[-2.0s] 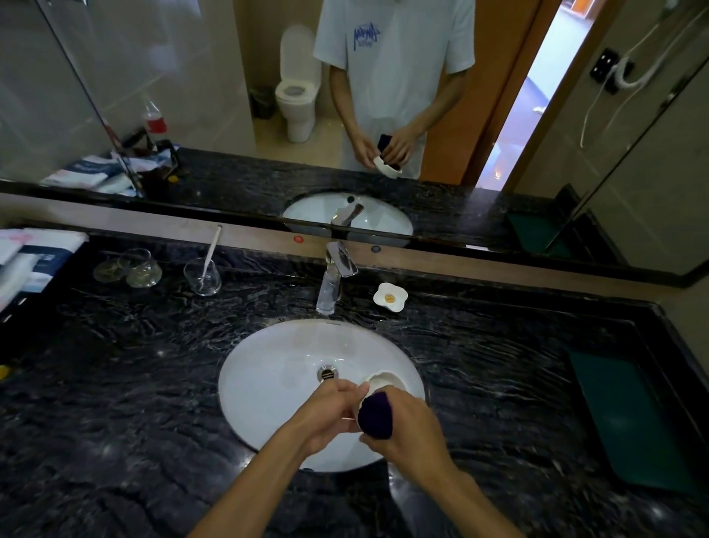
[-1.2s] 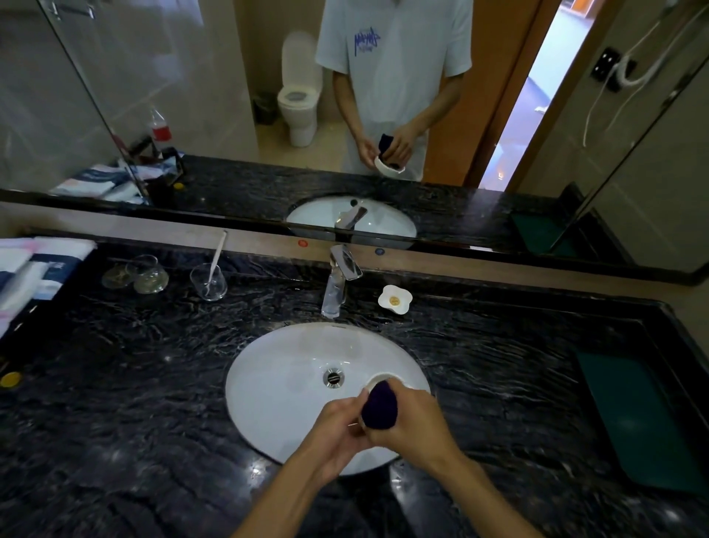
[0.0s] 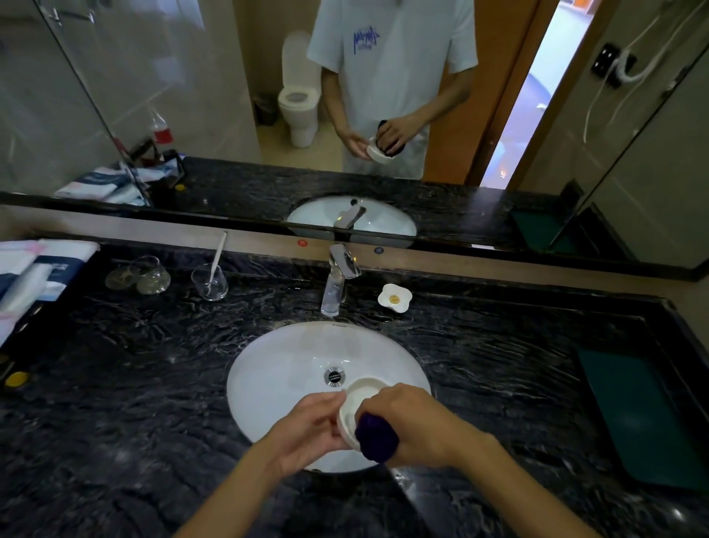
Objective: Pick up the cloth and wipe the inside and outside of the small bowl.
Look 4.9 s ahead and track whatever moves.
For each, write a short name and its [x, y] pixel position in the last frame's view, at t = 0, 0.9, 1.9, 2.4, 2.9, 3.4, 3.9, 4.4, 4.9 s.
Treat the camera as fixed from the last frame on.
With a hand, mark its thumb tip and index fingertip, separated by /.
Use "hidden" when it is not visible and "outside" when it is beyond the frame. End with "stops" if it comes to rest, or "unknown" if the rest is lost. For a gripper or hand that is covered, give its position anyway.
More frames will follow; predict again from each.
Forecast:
small white bowl: [363, 410] [390, 425] [393, 418] [390, 392] [398, 409] [386, 390] [384, 409] [377, 378] [384, 411]
dark purple cloth: [377, 437] [428, 380] [412, 376] [424, 368] [410, 362] [419, 364] [396, 362] [418, 370] [394, 362]
left hand: [355, 394]/[371, 403] [369, 401]/[384, 410] [373, 394]/[381, 415] [372, 394]/[380, 400] [380, 380]/[390, 398] [368, 390]/[379, 395] [370, 384]/[377, 397] [357, 377]/[370, 379] [372, 392]/[368, 410]
right hand: [378, 456]/[363, 424] [414, 367]/[417, 363] [410, 398]/[401, 366] [408, 384]/[415, 359] [406, 383]/[399, 356] [403, 380]/[409, 356] [393, 387]/[386, 360] [397, 383]/[413, 359] [399, 387]/[386, 363]

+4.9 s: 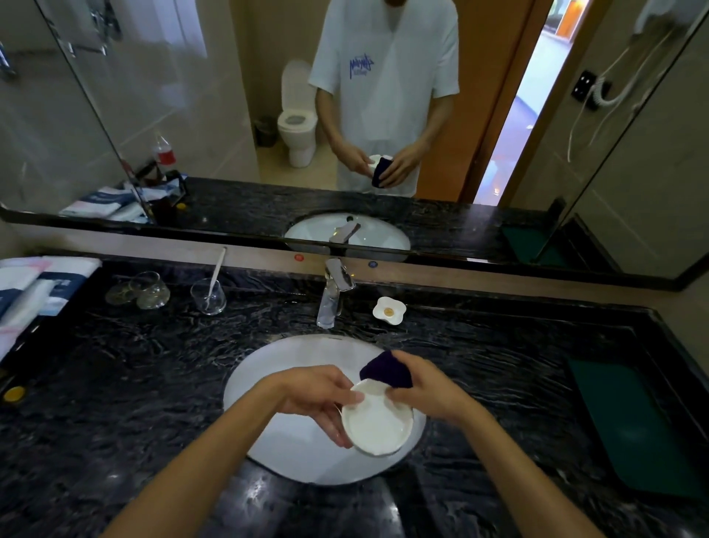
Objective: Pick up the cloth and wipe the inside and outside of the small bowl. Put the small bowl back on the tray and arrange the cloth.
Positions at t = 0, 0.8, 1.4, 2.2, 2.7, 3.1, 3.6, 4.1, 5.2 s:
small white bowl: [377, 417] [388, 406] [370, 409] [376, 413] [385, 417] [410, 448] [438, 428] [437, 423] [415, 419]
dark purple cloth: [387, 369] [427, 398] [419, 426] [430, 405] [428, 403] [413, 391] [469, 401] [513, 429] [532, 425]
left hand: [365, 399]/[362, 417] [362, 412]/[370, 420] [343, 413]/[361, 418] [348, 413]/[364, 406] [364, 422]/[371, 419] [396, 422]/[400, 442] [419, 427]/[430, 437] [416, 431]/[428, 431] [396, 430]/[406, 429]
right hand: [392, 394]/[378, 371] [427, 386]/[406, 380] [428, 401]/[400, 399] [425, 386]/[420, 380] [411, 411]/[421, 391] [411, 408]/[400, 385] [456, 405]/[457, 391] [528, 415]/[513, 414] [540, 424]/[537, 405]

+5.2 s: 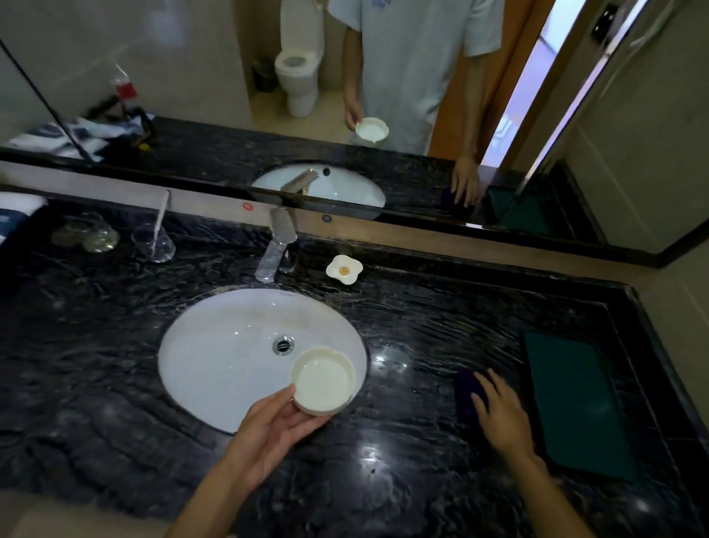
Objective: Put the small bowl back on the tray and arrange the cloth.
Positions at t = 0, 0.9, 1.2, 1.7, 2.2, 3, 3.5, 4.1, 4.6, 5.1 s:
small white bowl: [323, 380] [265, 375] [277, 375] [358, 427] [506, 513] [604, 428] [603, 408] [591, 407] stops
dark purple cloth: [470, 395] [482, 393] stops
left hand: [297, 390]/[316, 390] [237, 362]/[255, 372] [252, 358]/[268, 355] [330, 408]/[349, 402] [470, 485]/[487, 473] [571, 417]/[579, 406] [581, 401]/[575, 391] [572, 399]/[568, 391] [536, 373]/[533, 377] [476, 397]/[464, 381]
right hand: [477, 394]/[479, 375] [287, 373]/[290, 353] [299, 384]/[308, 362] [380, 441]/[391, 418] [540, 535]/[540, 499] [634, 449]/[634, 427] [627, 422]/[626, 412] [613, 423]/[611, 412] [634, 398]/[636, 397] [498, 385]/[508, 393]

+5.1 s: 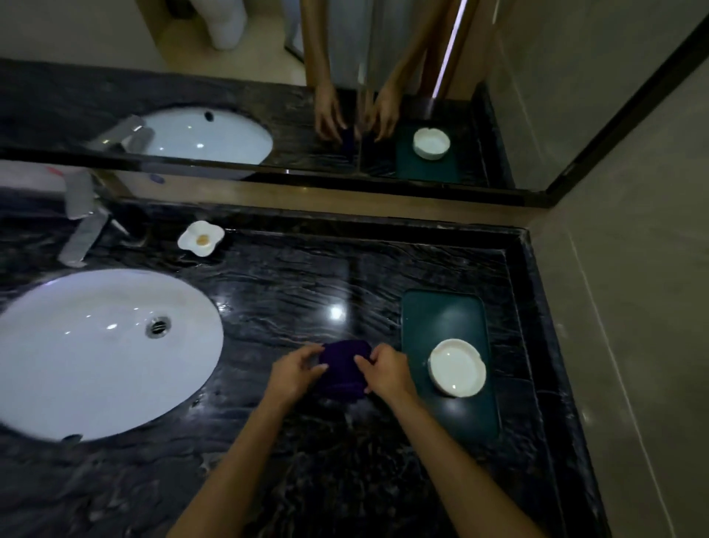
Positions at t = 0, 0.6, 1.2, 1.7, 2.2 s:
left hand: [328, 373]/[322, 355] [320, 383]/[327, 351] [334, 385]/[343, 345] [334, 386]/[332, 344] [338, 376]/[331, 334]
right hand: [353, 358]/[365, 365] [350, 384]/[362, 391] [336, 391]/[354, 349] [356, 380]/[369, 345] [355, 378]/[367, 335]

